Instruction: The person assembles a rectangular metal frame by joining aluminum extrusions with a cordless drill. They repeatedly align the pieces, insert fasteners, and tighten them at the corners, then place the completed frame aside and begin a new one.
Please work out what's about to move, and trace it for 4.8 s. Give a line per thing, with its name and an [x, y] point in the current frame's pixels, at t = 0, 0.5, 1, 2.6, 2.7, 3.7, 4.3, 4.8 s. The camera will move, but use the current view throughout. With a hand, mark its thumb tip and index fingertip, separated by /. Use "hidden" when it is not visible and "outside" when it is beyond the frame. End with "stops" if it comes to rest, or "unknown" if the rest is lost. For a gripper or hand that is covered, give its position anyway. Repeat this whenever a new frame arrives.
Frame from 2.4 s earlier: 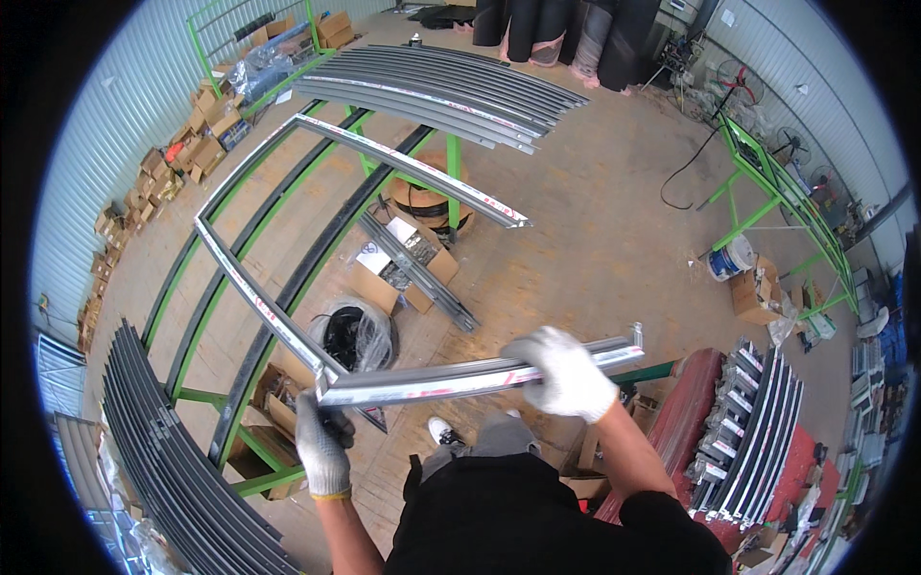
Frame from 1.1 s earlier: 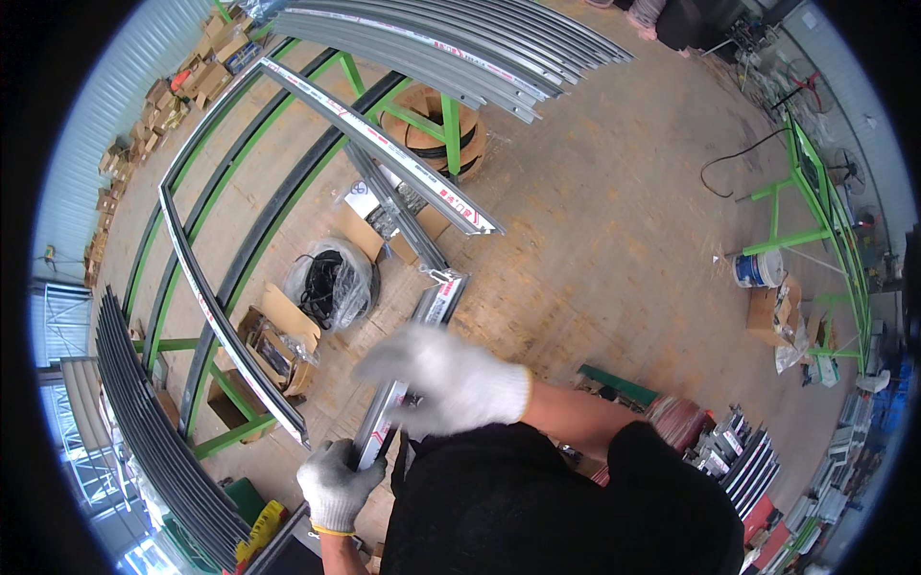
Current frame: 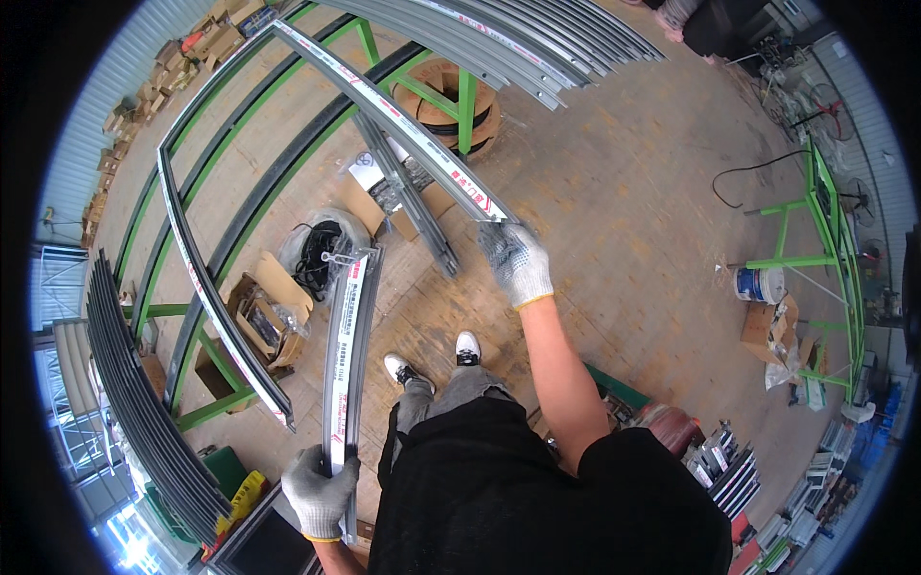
short aluminum extrusion with corner brackets: [348, 359] [346, 367] [345, 374] [427, 370] [428, 367] [426, 342] [430, 324] [419, 331]
left hand: [351, 458]/[334, 461] [353, 463]/[334, 464] [351, 470]/[332, 464] [292, 472]/[302, 471] [293, 472]/[307, 472] [351, 459]/[351, 451] [335, 446]/[342, 440] [331, 442]/[341, 437]
right hand: [507, 225]/[502, 215] [478, 227]/[473, 225] [479, 222]/[475, 216] [446, 344]/[442, 341] [447, 341]/[444, 337] [462, 294]/[456, 291] [468, 277]/[462, 273] [442, 300]/[436, 299]

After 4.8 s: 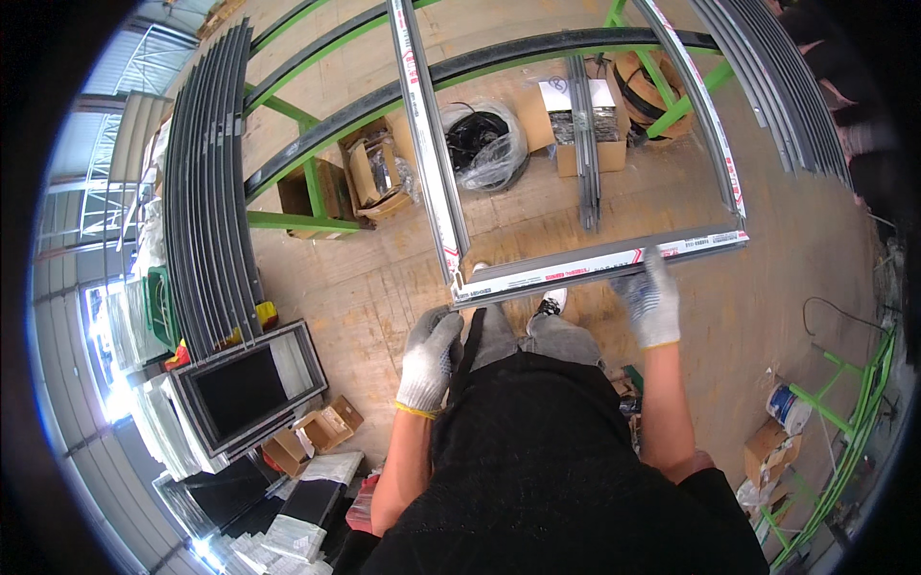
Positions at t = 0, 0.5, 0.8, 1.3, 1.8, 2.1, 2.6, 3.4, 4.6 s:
short aluminum extrusion with corner brackets: [604, 262] [611, 255] [606, 263] [610, 262] [602, 254] [609, 254] [649, 242] [728, 235] [629, 235]
large aluminum frame assembly: [423, 122] [423, 122] [423, 110] [424, 114] [421, 114] [420, 103] [423, 81] [579, 75] [426, 98]
left hand: [454, 317]/[458, 316] [445, 311]/[446, 313] [431, 190]/[433, 218] [461, 189]/[451, 209] [462, 196]/[452, 217] [446, 190]/[451, 209] [427, 110]/[426, 119] [685, 119]/[683, 127] [361, 107]/[369, 119]
right hand: [649, 250]/[632, 245] [488, 298]/[487, 290] [484, 296]/[477, 307] [480, 285]/[466, 300] [482, 277]/[462, 302] [482, 278]/[474, 281] [677, 256]/[677, 258] [687, 225]/[705, 229] [518, 274]/[493, 293]

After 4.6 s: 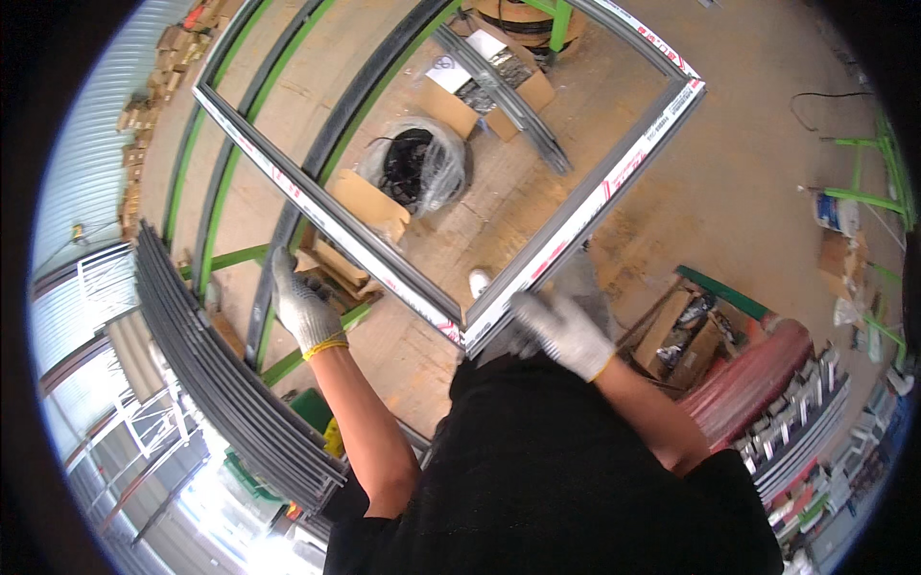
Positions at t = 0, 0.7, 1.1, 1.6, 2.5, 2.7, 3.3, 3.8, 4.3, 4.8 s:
short aluminum extrusion with corner brackets: [597, 198] [533, 257] [605, 236] [655, 236] [602, 253] [601, 257] [643, 305] stops
large aluminum frame assembly: [314, 210] [272, 310] [307, 343] [443, 416] [452, 426] [401, 456] [767, 474] stops
left hand: [277, 246]/[293, 246] [403, 221]/[414, 213] [409, 232]/[419, 226] [440, 261]/[436, 258] [403, 266]/[418, 255] [399, 266]/[414, 257] [423, 325]/[423, 335] [523, 367]/[530, 361] [636, 464]/[616, 444] [650, 444]/[619, 428]
right hand: [517, 298]/[509, 320] [498, 304]/[483, 332] [522, 308]/[524, 310] [635, 177]/[662, 170] [612, 179]/[647, 183] [605, 202]/[629, 193] [650, 458]/[653, 454] [670, 486]/[672, 466] [716, 448]/[721, 398] [712, 438]/[715, 431]

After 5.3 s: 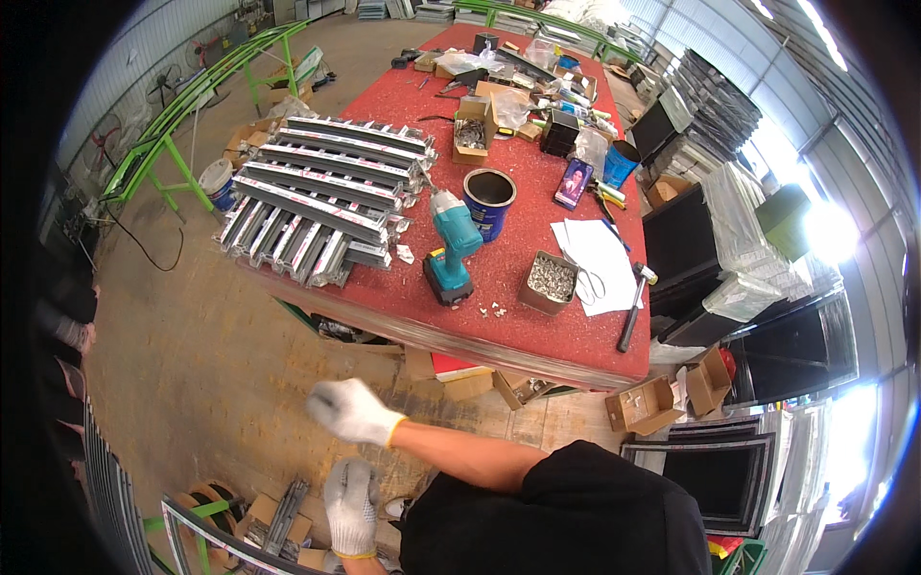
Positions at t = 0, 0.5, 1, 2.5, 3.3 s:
short aluminum extrusion with corner brackets: [230, 543] [230, 543] [230, 543] [230, 543] [256, 554]
large aluminum frame assembly: [174, 543] [174, 543] [174, 543] [174, 543] outside
teal cordless drill: [453, 252] [455, 247] [447, 249] [366, 488] [350, 507]
left hand: [359, 463]/[367, 470] [348, 516]/[350, 515] [336, 530]/[353, 532] [312, 556]/[326, 552] outside
right hand: [315, 405]/[317, 404] [450, 263]/[470, 253] [426, 246]/[433, 213] [388, 514]/[367, 504] [376, 523]/[355, 514]

